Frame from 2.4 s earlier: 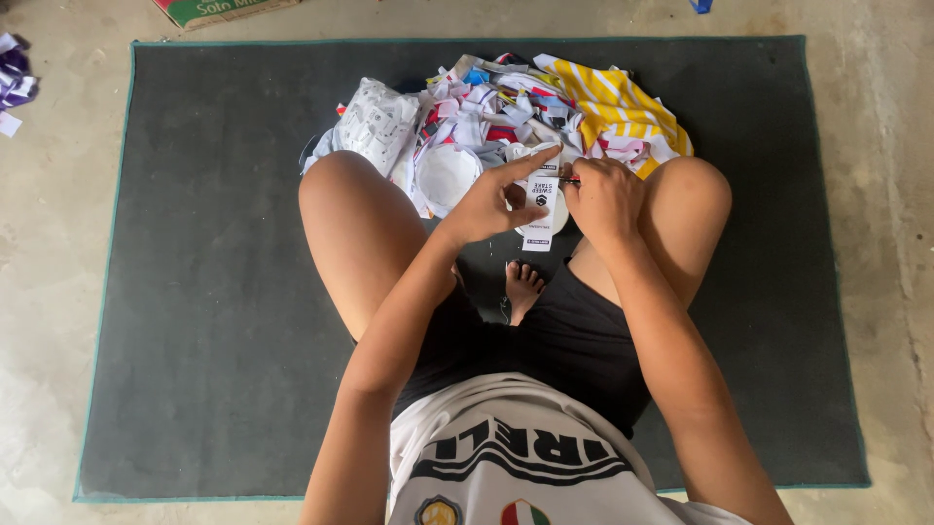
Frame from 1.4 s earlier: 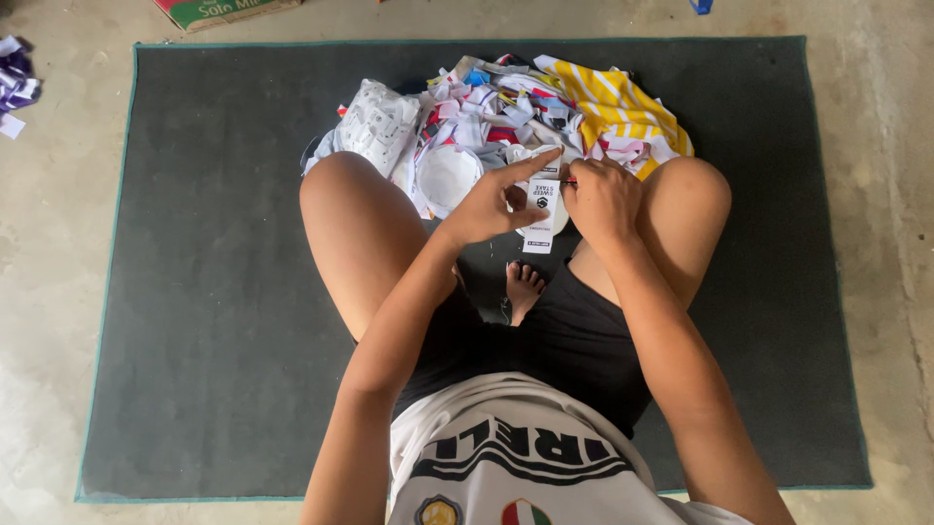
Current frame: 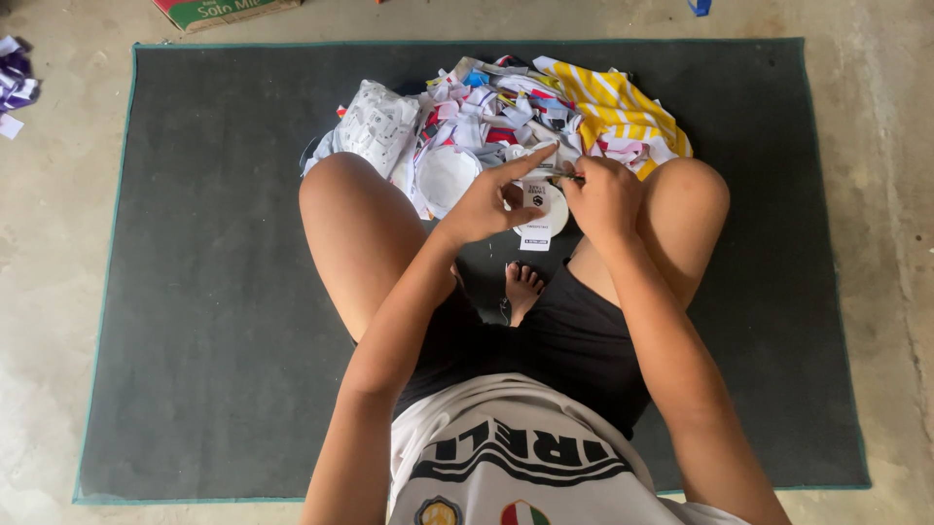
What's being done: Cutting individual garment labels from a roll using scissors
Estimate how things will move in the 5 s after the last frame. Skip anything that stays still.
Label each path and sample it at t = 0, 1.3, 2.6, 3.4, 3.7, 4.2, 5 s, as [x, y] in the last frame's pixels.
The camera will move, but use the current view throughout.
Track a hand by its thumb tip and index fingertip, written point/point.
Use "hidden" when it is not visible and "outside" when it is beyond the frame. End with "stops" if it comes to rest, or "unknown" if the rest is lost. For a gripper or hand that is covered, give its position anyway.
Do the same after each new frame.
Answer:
red and green thread snips: [569, 179] [621, 146] [570, 89] [635, 61] [629, 75] [646, 75] [651, 84]
long white printed label strip: [543, 160] [567, 156] [525, 39] [572, 67] [564, 109] [538, 105] [579, 103]
single white garment label: [536, 216] [456, 165] hidden hidden hidden hidden hidden
left hand: [540, 213]/[554, 147] [461, 173]/[452, 139] [537, 44]/[516, 66] [551, 74]/[547, 21] [579, 130]/[590, 77] [545, 76]/[544, 59] [535, 101]/[556, 39]
right hand: [567, 170]/[581, 181] [581, 153]/[588, 148] [557, 93]/[579, 65] [576, 64]/[570, 70] [571, 106]/[567, 86] [587, 78]/[572, 70] [594, 84]/[591, 83]

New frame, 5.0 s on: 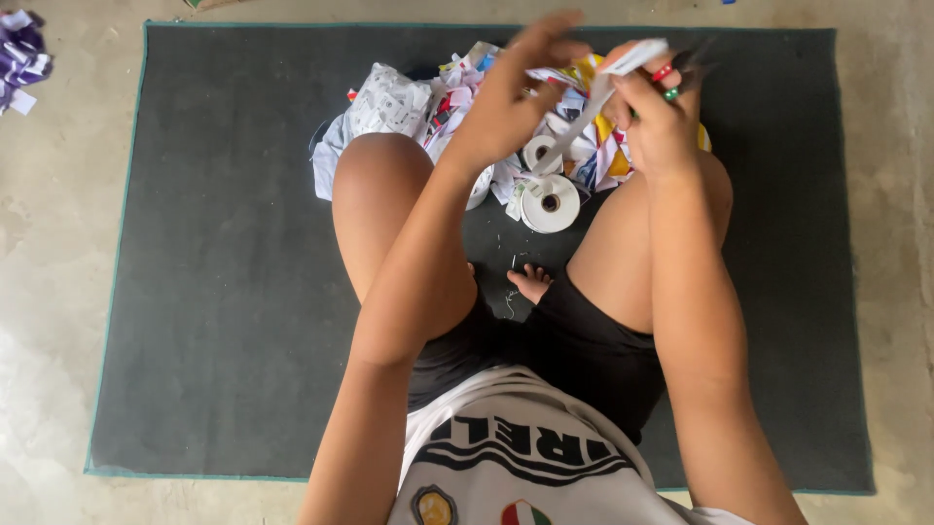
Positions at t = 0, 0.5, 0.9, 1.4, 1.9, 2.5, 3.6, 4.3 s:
red and green thread snips: [676, 76] [712, 62] [596, 103] [629, 68] [614, 90] [644, 80] [672, 84] [669, 89]
long white printed label strip: [598, 93] [618, 74] [546, 60] [510, 30] [545, 70] [603, 107] [584, 113] [558, 121]
left hand: [553, 90]/[578, 25] [605, 96]/[600, 91] [521, 11]/[500, 40] outside/[370, 25] outside/[375, 4] [574, 86]/[601, 64] [445, 134]/[467, 117] [591, 64]/[574, 72]
right hand: [615, 73]/[612, 73] [673, 45]/[645, 23] [560, 121]/[560, 108] [628, 71]/[622, 33] [578, 111]/[596, 117] [595, 102]/[607, 96] [628, 95]/[631, 103] [617, 84]/[615, 93]

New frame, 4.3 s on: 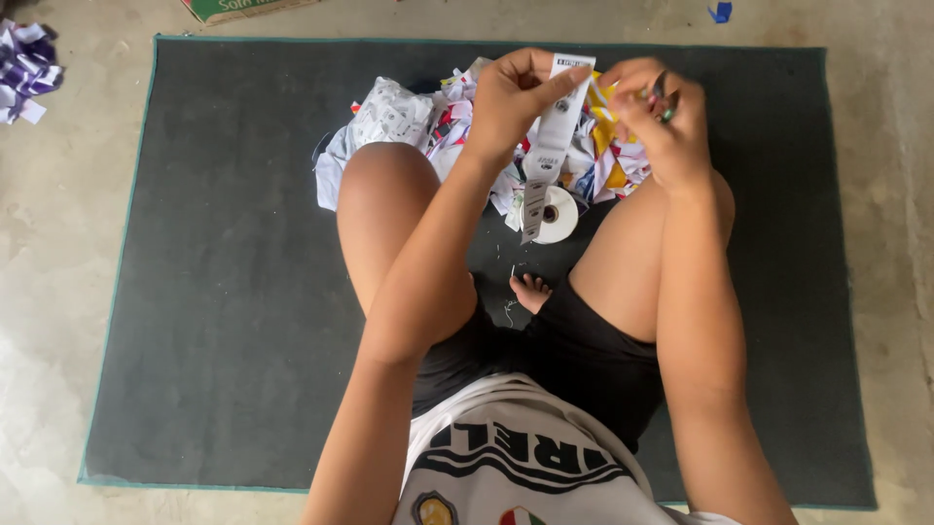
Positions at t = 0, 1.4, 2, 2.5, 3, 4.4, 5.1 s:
red and green thread snips: [661, 101] [708, 85] [600, 135] [594, 130] [610, 120] [597, 132] [594, 133]
long white printed label strip: [555, 131] [599, 146] [558, 132] [537, 133] [553, 128] [556, 143] [559, 147]
left hand: [586, 77]/[570, 84] [588, 166]/[590, 94] [556, 96]/[567, 66] [548, 127]/[549, 89] [560, 144]/[565, 76] [562, 149]/[571, 97] [570, 147]/[583, 104]
right hand: [611, 96]/[610, 105] [658, 86]/[634, 69] [565, 156]/[577, 150] [575, 146]/[588, 136] [596, 126]/[614, 134] [604, 130]/[619, 148] [597, 136]/[609, 147]

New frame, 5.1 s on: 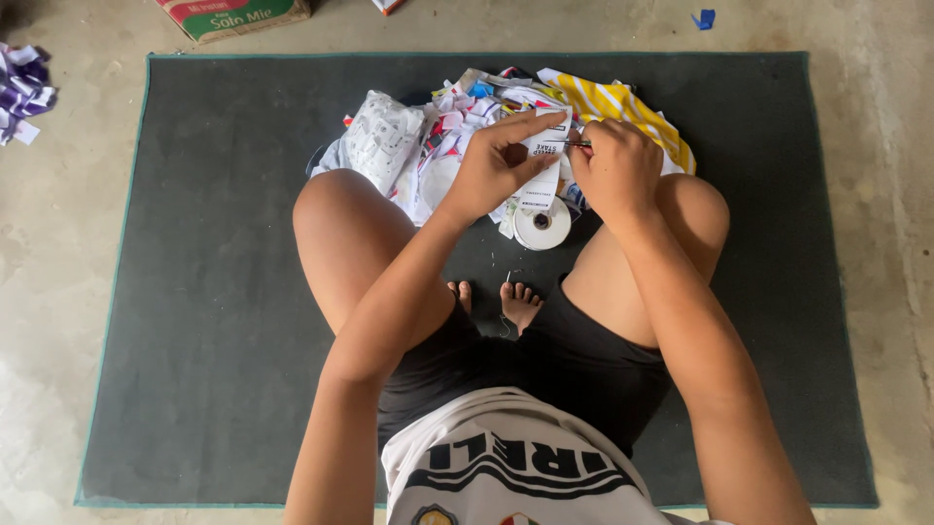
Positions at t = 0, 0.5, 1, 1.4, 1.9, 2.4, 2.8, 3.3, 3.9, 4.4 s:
red and green thread snips: [579, 143] [580, 142] [581, 141] [579, 142] [577, 143] [578, 143] [579, 139] [606, 118] [608, 119] [602, 125]
long white printed label strip: [544, 157] [546, 158] [546, 157] [546, 158] [545, 158] [547, 156] [555, 124] [566, 137] [558, 166] [554, 178]
single white garment label: hidden hidden hidden hidden hidden hidden [543, 175] [539, 195] [465, 178] hidden
left hand: [555, 158]/[566, 116] [556, 159]/[566, 115] [556, 157]/[565, 112] [556, 159]/[564, 113] [557, 159]/[564, 110] [556, 161]/[565, 111] [556, 160]/[564, 110] [553, 173]/[573, 129] [477, 161]/[470, 133] [516, 169]/[505, 137]
right hand: [582, 146]/[595, 156] [585, 146]/[594, 154] [587, 146]/[597, 155] [586, 146]/[595, 157] [584, 144]/[593, 152] [584, 143]/[591, 150] [587, 141]/[595, 148] [568, 137]/[589, 135] [580, 136]/[603, 131] [573, 140]/[586, 135]

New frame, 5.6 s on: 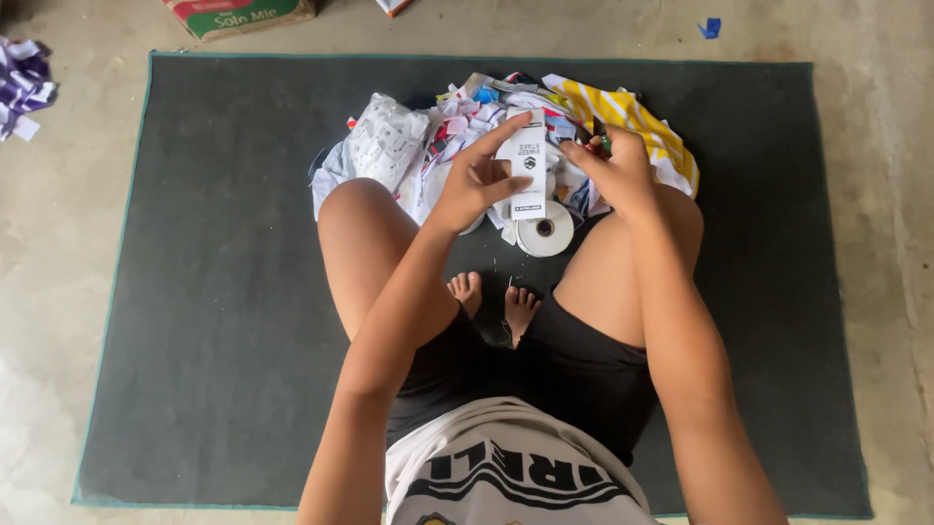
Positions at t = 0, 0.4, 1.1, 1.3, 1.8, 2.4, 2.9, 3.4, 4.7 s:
red and green thread snips: [597, 141] [615, 139] [588, 148] [587, 150] [585, 157] [582, 159] [581, 158] [581, 156] [609, 135]
long white printed label strip: [528, 165] [545, 159] [545, 168] [548, 173] [550, 178] [551, 179] [552, 176] [563, 146] [568, 146]
left hand: [530, 182]/[524, 115] [549, 172]/[548, 113] [545, 170]/[546, 127] [553, 178]/[553, 128] [556, 185]/[563, 134] stops
right hand: [567, 143]/[589, 153] [590, 139]/[610, 149] [587, 152]/[604, 158] [589, 153]/[603, 161] [591, 158]/[599, 169] [590, 158]/[597, 166] [588, 160]/[597, 164] [588, 159]/[595, 162] [577, 140]/[587, 157]

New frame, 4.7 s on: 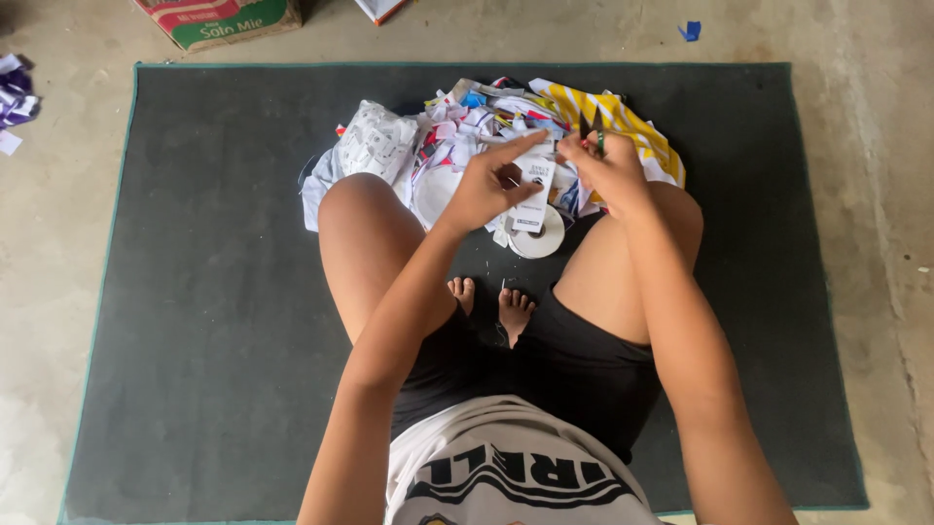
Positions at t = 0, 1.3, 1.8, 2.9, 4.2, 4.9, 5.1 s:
red and green thread snips: [591, 136] [604, 128] [602, 130] [568, 153] [562, 149] [556, 162] [556, 160]
long white printed label strip: [552, 147] [554, 176] [552, 175] [520, 138] [519, 180] [526, 191] [525, 188]
single white garment label: [531, 195] [455, 184] [450, 185] hidden hidden hidden hidden
left hand: [540, 188]/[543, 132] [458, 179]/[460, 173] [450, 181]/[451, 178] [536, 134]/[535, 88] [529, 179]/[530, 120] [537, 192]/[545, 134] [538, 191]/[544, 133]
right hand: [560, 141]/[571, 158] [573, 140]/[578, 145] [570, 140]/[576, 148] [530, 172]/[540, 178] [562, 148]/[578, 159] [555, 154]/[570, 173] [555, 153]/[571, 172]

